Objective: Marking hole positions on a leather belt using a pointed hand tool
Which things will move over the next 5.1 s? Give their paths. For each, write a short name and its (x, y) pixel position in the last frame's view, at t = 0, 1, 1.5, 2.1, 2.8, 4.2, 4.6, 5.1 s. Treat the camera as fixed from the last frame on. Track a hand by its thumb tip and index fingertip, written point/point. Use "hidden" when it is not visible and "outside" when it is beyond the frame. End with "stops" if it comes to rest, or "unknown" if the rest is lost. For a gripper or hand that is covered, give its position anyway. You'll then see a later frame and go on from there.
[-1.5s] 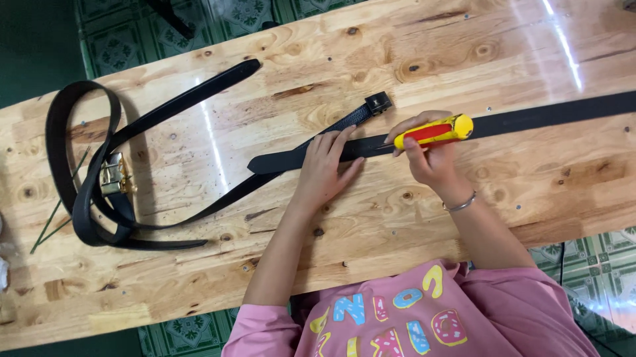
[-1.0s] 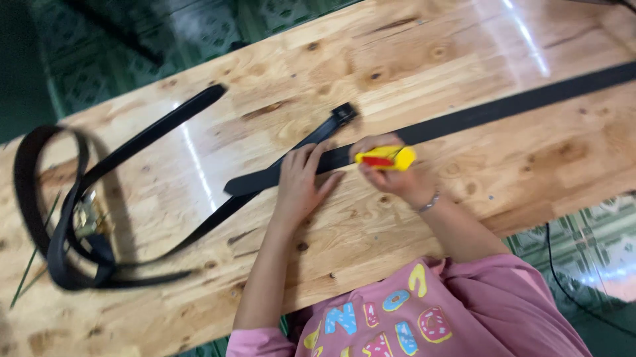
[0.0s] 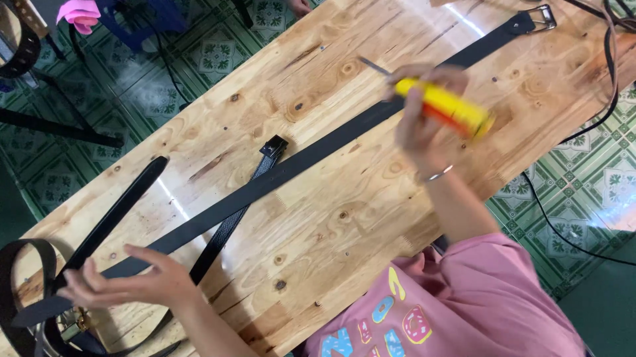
yellow and red screwdriver: (429, 99) (416, 103) (405, 81) (398, 65) (438, 62) (410, 83) (401, 95) (398, 91)
long black leather belt with silver pin buckle: (310, 156) (298, 165) stops
left hand: (119, 249)/(90, 256) (283, 197)/(268, 176) (279, 198)/(266, 176) (277, 198)/(264, 176) (278, 199)/(265, 176) (278, 199)/(265, 177) stops
right hand: (417, 87)/(424, 82) (396, 96)/(405, 90) (382, 76)/(395, 54) (383, 70)/(398, 43) (414, 55)/(445, 33) (384, 76)/(398, 69) (376, 92)/(387, 88) (372, 90)/(383, 79)

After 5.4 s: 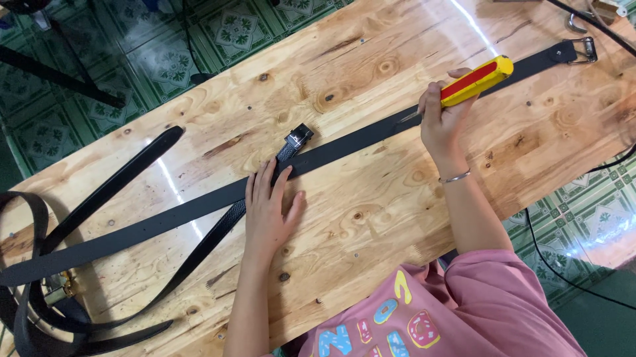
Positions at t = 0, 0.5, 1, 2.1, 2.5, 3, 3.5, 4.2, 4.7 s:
yellow and red screwdriver: (459, 92) (483, 80) (471, 84) (456, 102) (450, 104) (470, 92) (469, 91) (484, 91) (495, 87)
long black leather belt with silver pin buckle: (318, 156) (318, 156) (318, 156) (320, 175) stops
left hand: (302, 192)/(291, 167) (300, 192)/(290, 166) (300, 190)/(288, 164) (286, 191)/(298, 186) stops
right hand: (436, 81)/(451, 69) (465, 69)/(479, 64) (445, 78)/(463, 71) (437, 97)/(435, 95) (430, 101)/(429, 99) (455, 86)/(453, 88) (455, 84)/(454, 90) (463, 87)/(467, 89) (482, 77)/(480, 82)

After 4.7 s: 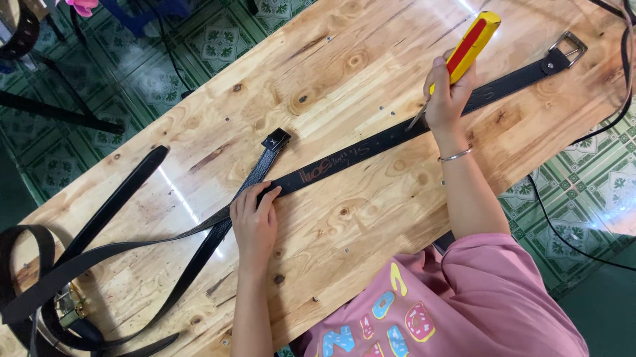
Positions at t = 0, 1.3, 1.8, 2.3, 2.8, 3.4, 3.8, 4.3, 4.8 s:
yellow and red screwdriver: (456, 67) (428, 85) (454, 77) (447, 80) (430, 81) (424, 86) (389, 98) (422, 70) (432, 64)
right hand: (441, 59)/(441, 65) (406, 86)/(412, 86) (433, 70)/(440, 71) (423, 74)/(430, 72) (413, 80)/(424, 71) (402, 93)/(409, 87) (373, 98)/(387, 94) (403, 68)/(413, 64) (415, 63)/(422, 65)

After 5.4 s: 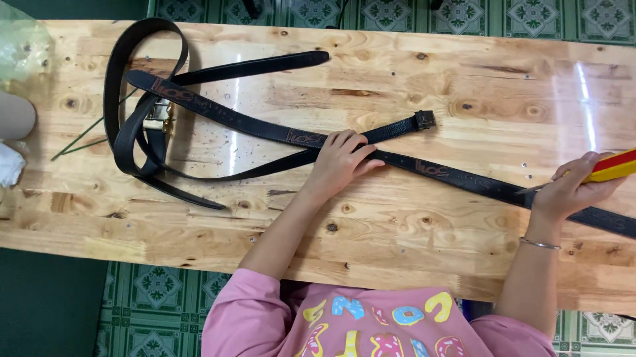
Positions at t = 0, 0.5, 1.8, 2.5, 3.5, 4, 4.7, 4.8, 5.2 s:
yellow and red screwdriver: (596, 171) (597, 172) (605, 168) (614, 174) (600, 164) outside outside outside (620, 161)
long black leather belt with silver pin buckle: (412, 165) (410, 170) (411, 180) (407, 179) (361, 177) (393, 181) (414, 175) (413, 173) (399, 169)
left hand: (383, 163)/(374, 149) (387, 167)/(373, 164) (387, 164)/(370, 143) (293, 145)/(256, 129) (198, 121)/(155, 131) (411, 196)/(425, 180) (467, 174)/(479, 169) (467, 172)/(479, 165) (455, 183)/(460, 163)
right hand: (594, 155)/(615, 153) (604, 157)/(612, 155) (599, 153)/(603, 155) (617, 162)/(602, 175) (613, 152)/(608, 161) outside/(630, 162) outside outside outside/(607, 158)

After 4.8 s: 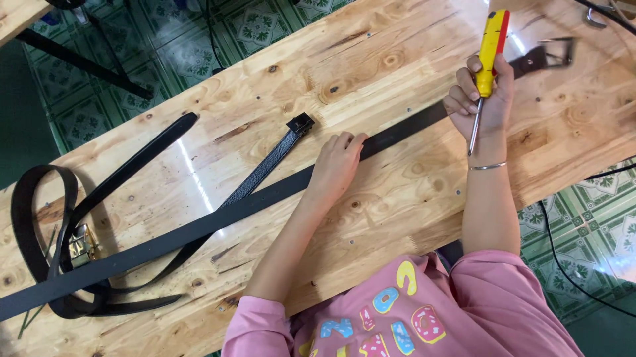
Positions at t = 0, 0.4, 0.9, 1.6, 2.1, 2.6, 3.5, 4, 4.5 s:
yellow and red screwdriver: (487, 74) (456, 78) (467, 72) (481, 71) (483, 71) (457, 73) (487, 80) (505, 56) (525, 52)
long black leather belt with silver pin buckle: (316, 176) (300, 181) (307, 181) (351, 186) (336, 178) (353, 167) (348, 172) (335, 179) (332, 180)
left hand: (359, 149)/(365, 137) (354, 164)/(347, 145) (360, 166)/(359, 149) (407, 173)/(407, 160) (391, 159)/(393, 145) (382, 162)/(391, 143) (380, 165)/(387, 149) stops
right hand: (495, 57)/(475, 73) (464, 59)/(446, 81) (473, 54)/(454, 74) (495, 51)/(471, 71) (496, 51)/(471, 72) (464, 52)/(444, 71) (510, 65)/(481, 70) (493, 55)/(486, 48) (525, 52)/(509, 47)

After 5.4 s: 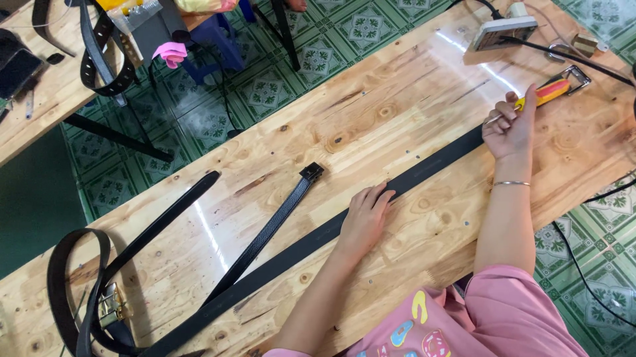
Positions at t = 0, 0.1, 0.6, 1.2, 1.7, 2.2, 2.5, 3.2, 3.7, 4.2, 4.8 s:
yellow and red screwdriver: (529, 100) (533, 100) (494, 121) (472, 115) (458, 114) (442, 123) (447, 123) (444, 129) (432, 138) (473, 122) (507, 115)
long black leather belt with silver pin buckle: (353, 216) (353, 215) (334, 219) (334, 216) (335, 214) (335, 214) (335, 214) (335, 214) (335, 214) (335, 214) (339, 225)
left hand: (388, 204)/(391, 192) (386, 205)/(391, 192) (383, 196)/(381, 182) (379, 195)/(371, 179) (379, 196)/(371, 179) (379, 196)/(371, 179) (382, 204)/(380, 185) (368, 293)/(337, 328) (352, 254)/(367, 251) (371, 251)/(361, 219) (356, 228)/(348, 211)
right hand: (534, 86)/(513, 94) (538, 85)/(510, 103) (463, 105)/(456, 122) (439, 113)/(438, 120) (443, 118)/(450, 100) (429, 133)/(435, 113) (435, 133)/(442, 113) (437, 133)/(441, 125) (424, 138)/(427, 135) (452, 121)/(469, 111) (490, 108)/(507, 108)

